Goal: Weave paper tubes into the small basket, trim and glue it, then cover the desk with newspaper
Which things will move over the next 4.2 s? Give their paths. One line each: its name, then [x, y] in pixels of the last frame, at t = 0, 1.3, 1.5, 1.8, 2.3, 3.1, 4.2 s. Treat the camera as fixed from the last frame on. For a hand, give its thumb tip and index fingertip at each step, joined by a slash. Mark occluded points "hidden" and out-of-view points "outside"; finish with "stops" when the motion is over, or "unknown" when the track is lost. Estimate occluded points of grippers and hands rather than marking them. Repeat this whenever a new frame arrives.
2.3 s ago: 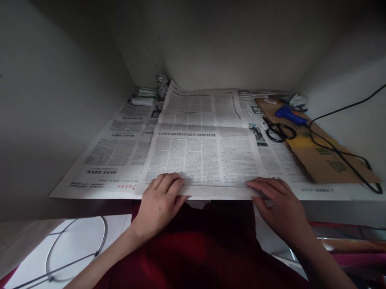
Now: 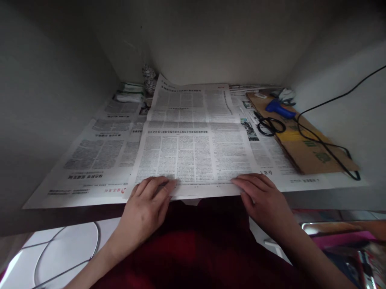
left hand: [165, 196]/[177, 182] [145, 179]/[143, 177] [142, 177]/[139, 170] [141, 175]/[135, 172] [143, 176]/[136, 171] [167, 189]/[176, 184] [181, 178]/[175, 178]
right hand: [246, 190]/[231, 180] [257, 177]/[253, 175] [258, 174]/[258, 171] [257, 171]/[261, 174] [256, 171]/[264, 175] [241, 189]/[232, 184] [213, 177]/[219, 180]

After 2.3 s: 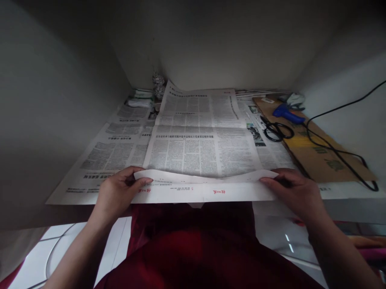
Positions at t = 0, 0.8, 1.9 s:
left hand: [151, 178]/[144, 173] [174, 192]/[182, 187] [187, 181]/[181, 181]
right hand: [263, 177]/[271, 182] [246, 194]/[237, 189] [219, 182]/[224, 185]

